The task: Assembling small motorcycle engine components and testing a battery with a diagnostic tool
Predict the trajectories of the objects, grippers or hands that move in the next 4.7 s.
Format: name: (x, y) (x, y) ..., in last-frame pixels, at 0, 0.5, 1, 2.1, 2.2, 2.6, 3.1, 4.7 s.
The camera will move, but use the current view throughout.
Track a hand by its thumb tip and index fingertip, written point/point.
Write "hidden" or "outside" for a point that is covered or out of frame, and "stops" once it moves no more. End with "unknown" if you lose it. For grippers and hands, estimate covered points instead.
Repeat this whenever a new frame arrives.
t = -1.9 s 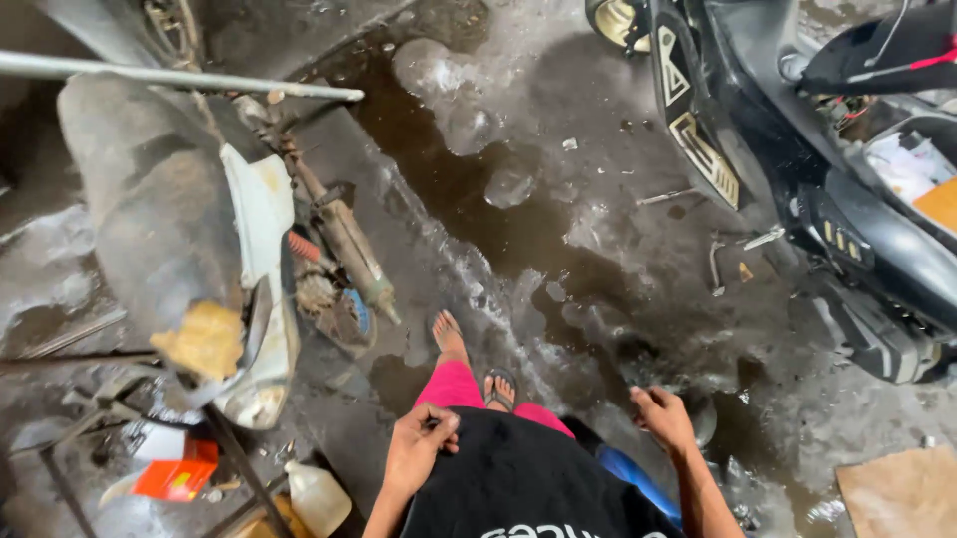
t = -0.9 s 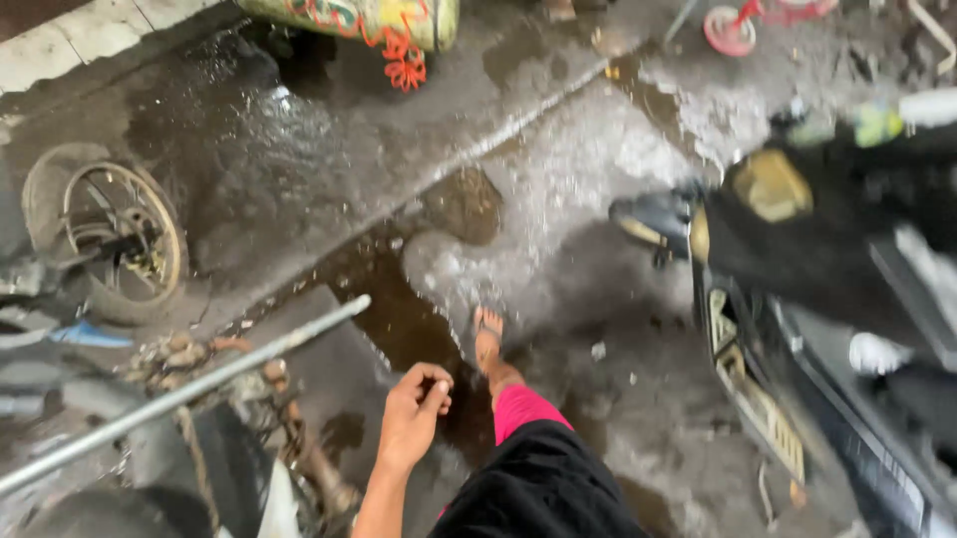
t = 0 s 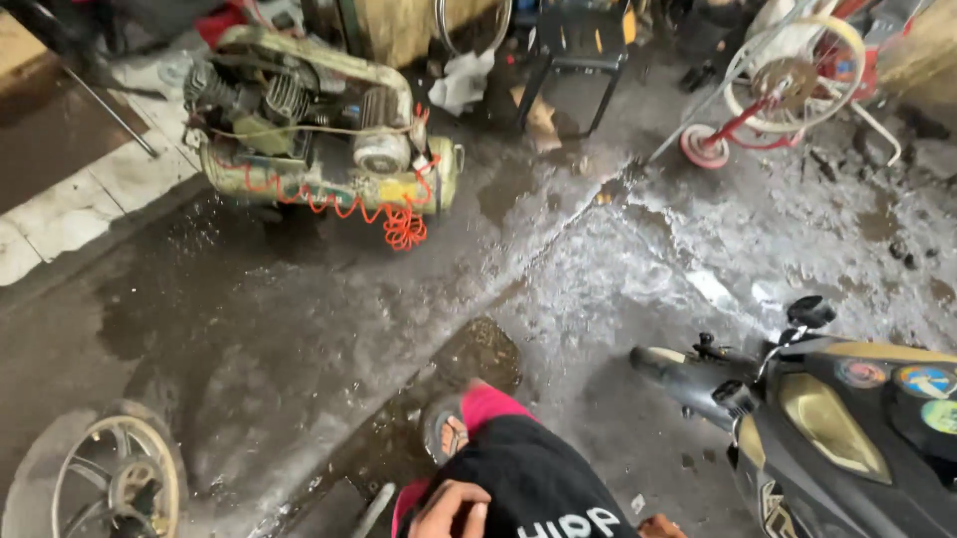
left hand: (472, 521)/(477, 522) (348, 367)/(351, 372) (50, 328)/(66, 329) outside outside outside outside unknown

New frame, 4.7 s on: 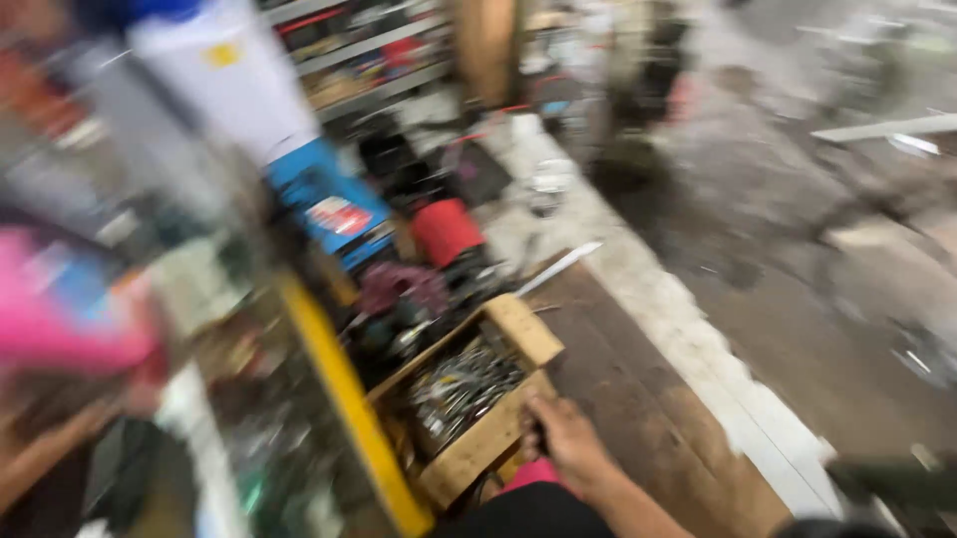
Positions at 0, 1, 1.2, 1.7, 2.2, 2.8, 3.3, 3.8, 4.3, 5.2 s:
small metal bulb-like component: hidden hidden hidden hidden hidden (347, 478) (79, 515) (68, 521) (71, 520) (52, 534)
right hand: (530, 389)/(529, 419) (533, 422)/(541, 460) (530, 427)/(545, 470) (511, 434)/(525, 471) (502, 435)/(517, 471) (356, 481)/(358, 460) (96, 501)/(74, 481) (87, 509)/(88, 489) (92, 507)/(91, 488) (84, 520)/(75, 505)

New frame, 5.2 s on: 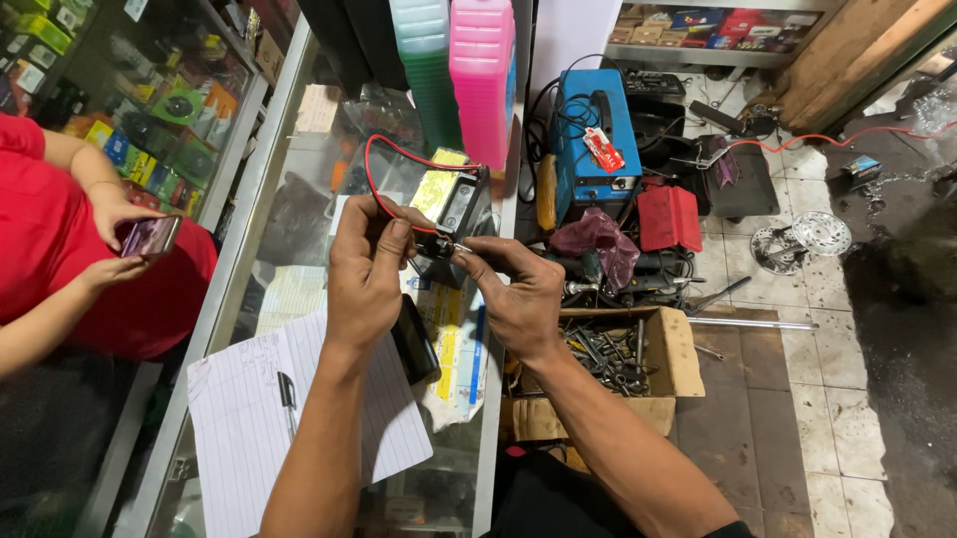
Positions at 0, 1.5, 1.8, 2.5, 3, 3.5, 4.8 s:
right hand: (462, 252)/(466, 237) (461, 252)/(466, 241) (463, 251)/(462, 247) (458, 243)/(455, 251) (468, 239)/(465, 256) (469, 235)/(463, 257) (473, 226)/(463, 247)

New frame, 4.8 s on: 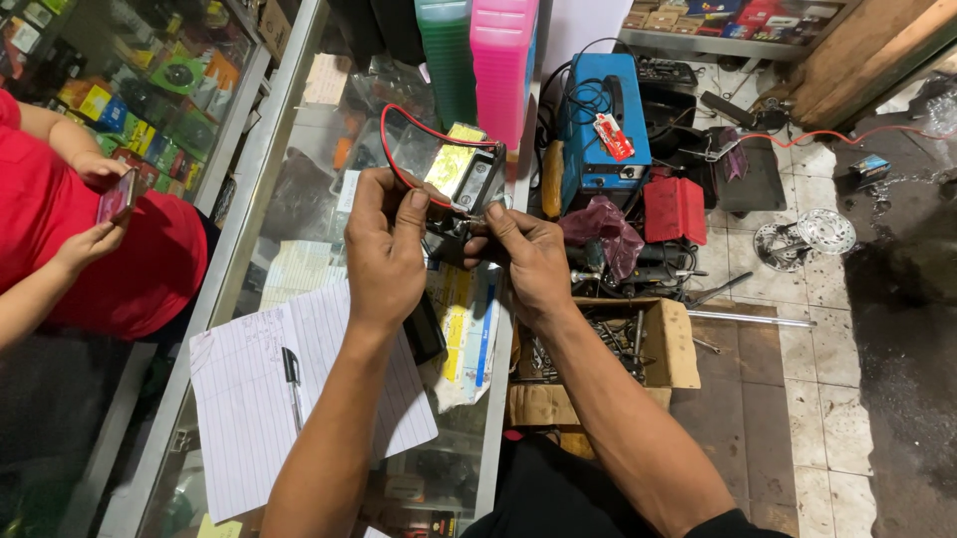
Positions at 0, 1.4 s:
red test wire: (387, 108) (436, 255)
left hand: (417, 187)/(420, 192) (477, 246)/(475, 241)
right hand: (487, 204)/(475, 225) outside

